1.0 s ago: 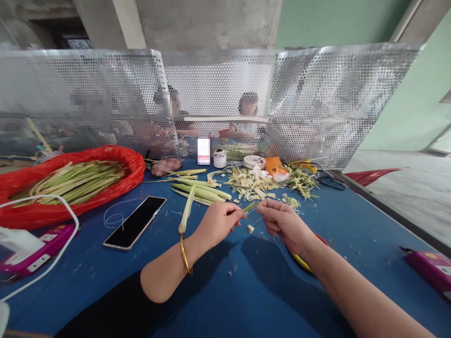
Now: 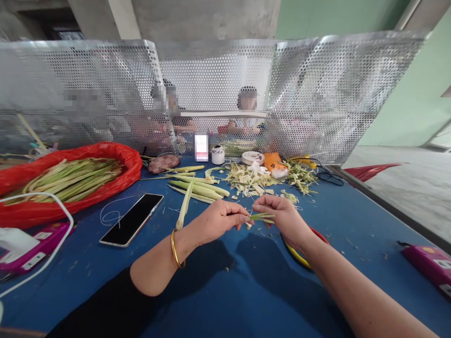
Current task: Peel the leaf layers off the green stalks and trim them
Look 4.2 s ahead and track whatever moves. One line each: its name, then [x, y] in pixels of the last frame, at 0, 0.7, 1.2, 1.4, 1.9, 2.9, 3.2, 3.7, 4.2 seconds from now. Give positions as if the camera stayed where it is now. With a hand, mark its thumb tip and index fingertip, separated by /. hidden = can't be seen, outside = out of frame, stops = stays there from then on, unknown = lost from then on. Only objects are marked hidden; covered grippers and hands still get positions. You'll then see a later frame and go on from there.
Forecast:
bunch of pale green leaves: [259, 217] [193, 222] [246, 200] [191, 226] [191, 227] [259, 216] [249, 201] [258, 231] [189, 227]
thin white thread: [251, 215] [246, 211] [242, 209] stops
left hand: [250, 218]/[253, 226] [245, 221]/[246, 227] [240, 203]/[241, 211] [239, 205]/[241, 210] [239, 206]/[241, 209] [250, 217]/[250, 224] [239, 204]/[239, 212] [249, 228]/[250, 234] [238, 205]/[240, 208]
right hand: [251, 206]/[254, 212] [253, 213]/[248, 221] [246, 215]/[250, 228] [246, 220]/[254, 233] [246, 223]/[254, 237] [245, 212]/[250, 221] [245, 212]/[249, 225] [247, 213]/[252, 224] [243, 217]/[248, 229]

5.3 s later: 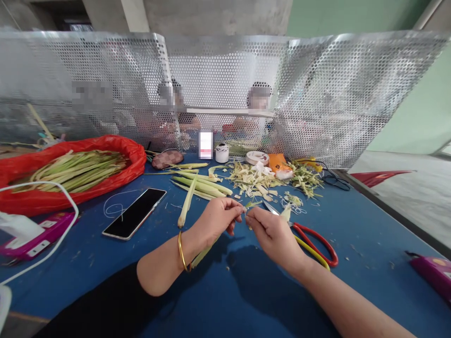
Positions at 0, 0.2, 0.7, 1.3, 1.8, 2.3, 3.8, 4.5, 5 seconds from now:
bunch of pale green leaves: [202, 254] [203, 258] [217, 256] [224, 258] [225, 262] [232, 273] [213, 257] [213, 260] [214, 261]
left hand: [247, 207]/[245, 212] [245, 212]/[246, 217] [244, 213]/[242, 217] [250, 225]/[252, 220] [254, 224]/[250, 219] [243, 272]/[249, 257] [252, 203]/[250, 205] [244, 213]/[243, 217] [247, 213]/[243, 217]
right hand: [249, 217]/[252, 230] [249, 216]/[254, 231] [249, 210]/[249, 222] [251, 209]/[252, 220] [252, 209]/[252, 219] [249, 212]/[251, 223] [242, 222]/[243, 230] stops

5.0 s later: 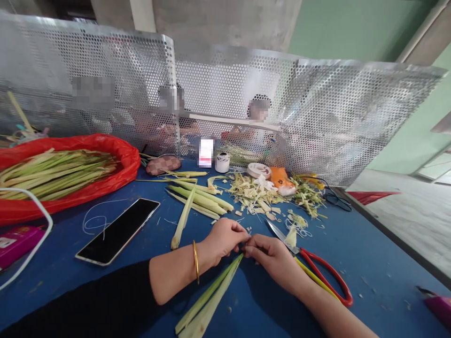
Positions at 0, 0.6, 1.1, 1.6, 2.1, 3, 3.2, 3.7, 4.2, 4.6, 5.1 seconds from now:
bunch of pale green leaves: [214, 296] [212, 295] [213, 289] [211, 295] [212, 291] [213, 284] [213, 285] [213, 283] [212, 283] [214, 280] [217, 277]
thin white thread: hidden [249, 238] [254, 244] [257, 244] [256, 247] [254, 245] [254, 246] [251, 246] [253, 241] [254, 237] [254, 236]
left hand: [251, 235]/[247, 239] [246, 233]/[247, 235] [254, 242]/[252, 247] [260, 255]/[257, 256] [260, 246]/[256, 249] [257, 241]/[254, 240] [254, 244]/[254, 242] [249, 240]/[251, 241] [249, 235]/[251, 238] [248, 232]/[249, 235] [250, 231]/[250, 235]
right hand: [246, 247]/[249, 259] [247, 245]/[248, 258] [255, 233]/[259, 247] [255, 230]/[251, 233] [259, 248]/[259, 249] [256, 250]/[260, 257] [254, 256]/[258, 263] [256, 242]/[249, 240] [253, 242]/[248, 241] [256, 235]/[253, 237] [258, 234]/[258, 238]

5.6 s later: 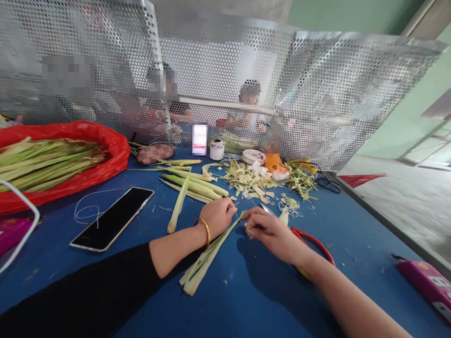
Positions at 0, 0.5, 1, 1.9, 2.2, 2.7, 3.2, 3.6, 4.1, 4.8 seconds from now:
bunch of pale green leaves: [209, 255] [211, 258] [208, 262] [214, 270] [213, 274] [212, 276] [213, 272] [214, 268] [211, 268] [215, 263]
thin white thread: [241, 217] [245, 215] [245, 217] [247, 219] [248, 222] [249, 227] [248, 227] [244, 230] [241, 227] hidden
left hand: [234, 208]/[232, 213] [243, 207]/[243, 216] [246, 213]/[239, 220] [250, 225]/[246, 223] [253, 230]/[249, 228] [255, 228]/[249, 227] [253, 224]/[247, 221] [246, 224]/[246, 221] [237, 216]/[242, 216] [244, 218]/[242, 222]
right hand: [250, 231]/[253, 240] [245, 220]/[250, 230] [246, 224]/[251, 232] [251, 216]/[252, 224] [249, 218]/[250, 226] [253, 226]/[246, 223] [251, 226]/[256, 233] [255, 213]/[251, 215] [250, 224]/[242, 221] [246, 221]/[246, 225]

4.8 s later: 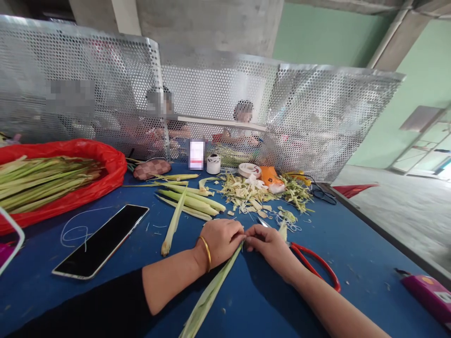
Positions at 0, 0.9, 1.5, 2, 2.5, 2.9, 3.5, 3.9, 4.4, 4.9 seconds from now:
bunch of pale green leaves: [214, 288] [210, 288] [207, 298] [205, 297] [203, 292] [200, 292] [201, 286] [199, 285] [200, 287] [199, 292]
red and yellow handled scissors: [302, 255] [302, 255] [302, 255] [302, 255] [288, 254] [289, 256] [287, 322] [281, 318] [274, 316] [266, 307]
thin white thread: hidden [237, 237] [240, 241] [241, 243] [237, 233] [230, 226] [227, 226] stops
left hand: [243, 235]/[240, 239] [235, 229]/[231, 232] [245, 238]/[236, 236] [242, 249]/[235, 241] [235, 240]/[230, 243] [232, 234]/[226, 238] [226, 223]/[220, 227] [221, 219]/[219, 223] [222, 221]/[219, 224] [226, 223]/[221, 228]
right hand: [245, 238]/[245, 243] [245, 241]/[244, 244] [241, 249]/[245, 250] [244, 235]/[244, 238] [301, 264]/[290, 255] [313, 275]/[294, 241] [297, 288]/[269, 307] [287, 279]/[263, 305] [271, 270]/[251, 295] [258, 264]/[240, 283]

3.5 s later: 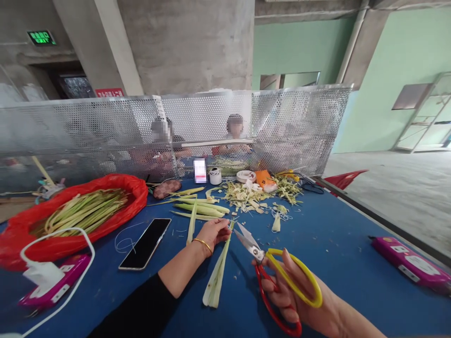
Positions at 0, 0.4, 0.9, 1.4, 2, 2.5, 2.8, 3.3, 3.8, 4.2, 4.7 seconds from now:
bunch of pale green leaves: [219, 267] [218, 266] [218, 267] [218, 269] [218, 270] [219, 268] [219, 268] [219, 268] [227, 246] [221, 242] [237, 242]
red and yellow handled scissors: [271, 269] [268, 267] [262, 264] [257, 260] [254, 257] [286, 266] [302, 259] [308, 264] [270, 253] stops
left hand: [231, 220]/[227, 224] [227, 218]/[225, 221] [228, 219]/[226, 222] [231, 220]/[227, 224] [231, 222]/[230, 225] [226, 212]/[225, 219] [253, 191]/[250, 196] [247, 217]/[241, 212] [231, 222]/[228, 228] [225, 216]/[220, 224] [219, 220]/[227, 211]
right hand: [277, 250]/[263, 265] [274, 247]/[259, 265] [262, 244]/[250, 260] [254, 242]/[244, 256] [250, 240]/[242, 251] [281, 255]/[274, 266] [306, 270]/[299, 249] [320, 275]/[307, 251] [282, 238]/[279, 232] [216, 232]/[221, 236] [225, 230]/[233, 241]

